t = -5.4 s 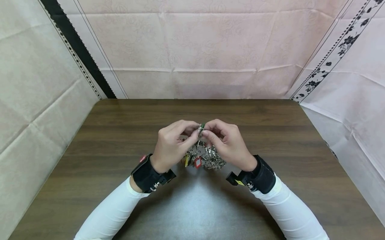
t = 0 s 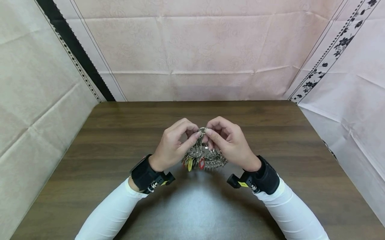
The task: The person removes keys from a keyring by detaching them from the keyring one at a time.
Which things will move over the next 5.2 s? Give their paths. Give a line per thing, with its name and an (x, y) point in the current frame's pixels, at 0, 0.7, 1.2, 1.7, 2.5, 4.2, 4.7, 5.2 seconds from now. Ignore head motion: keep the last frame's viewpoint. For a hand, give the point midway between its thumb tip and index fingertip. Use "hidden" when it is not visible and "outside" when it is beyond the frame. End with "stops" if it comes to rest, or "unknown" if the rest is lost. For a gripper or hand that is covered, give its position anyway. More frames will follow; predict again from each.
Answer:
large metal keyring with many small rings: (204, 157) (200, 158) (198, 161) (198, 163) (199, 160) (205, 160) stops

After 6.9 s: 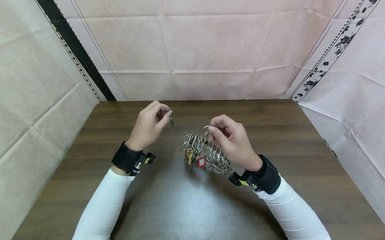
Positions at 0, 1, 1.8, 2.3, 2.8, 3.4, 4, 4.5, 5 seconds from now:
key with green tag: (172, 121) (167, 129) (164, 132) (161, 136) (159, 135) (156, 135) stops
key with red tag: (202, 161) hidden (207, 163) (208, 164) (208, 163) (210, 159) (209, 157) (204, 154) (199, 150)
left hand: (168, 113) (163, 123) (156, 128) (159, 128) (180, 125) (203, 150) (203, 149) unknown

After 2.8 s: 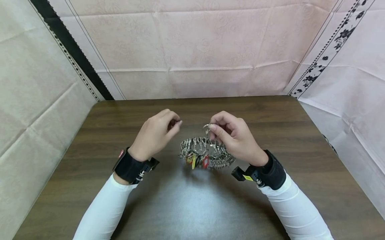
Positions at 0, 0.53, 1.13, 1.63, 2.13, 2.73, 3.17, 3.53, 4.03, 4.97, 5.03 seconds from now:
large metal keyring with many small rings: (206, 152) (208, 148) (208, 147) (208, 147) (208, 147) (206, 149) (198, 151) (190, 154) (188, 155) (198, 157) (198, 157)
key with red tag: (206, 161) (207, 157) (207, 156) (202, 153) (197, 149) (192, 145) (189, 147) (190, 148) (190, 149) stops
left hand: (178, 124) (200, 148) (201, 148) unknown
right hand: (209, 129) (211, 124) (211, 123) (212, 122) (210, 123) (207, 125) (204, 129) (204, 138) (202, 152) (198, 139) (198, 138)

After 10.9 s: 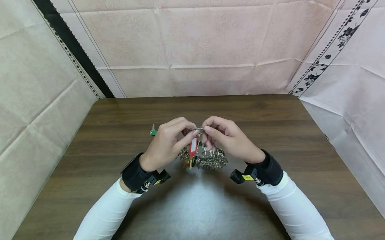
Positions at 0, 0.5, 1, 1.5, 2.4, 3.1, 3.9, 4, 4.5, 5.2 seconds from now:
large metal keyring with many small rings: (203, 155) (204, 157) (203, 157) (203, 157) (201, 161) (201, 162) (202, 163) (203, 162) (201, 163) (199, 163)
left hand: (195, 134) (195, 134) (196, 135) (195, 130) (194, 133) (197, 136) (193, 138) (192, 139) (188, 138) (188, 138)
right hand: (203, 133) (203, 134) (203, 135) (203, 135) (199, 138) (198, 139) (200, 140) (200, 139) (199, 139) (196, 142)

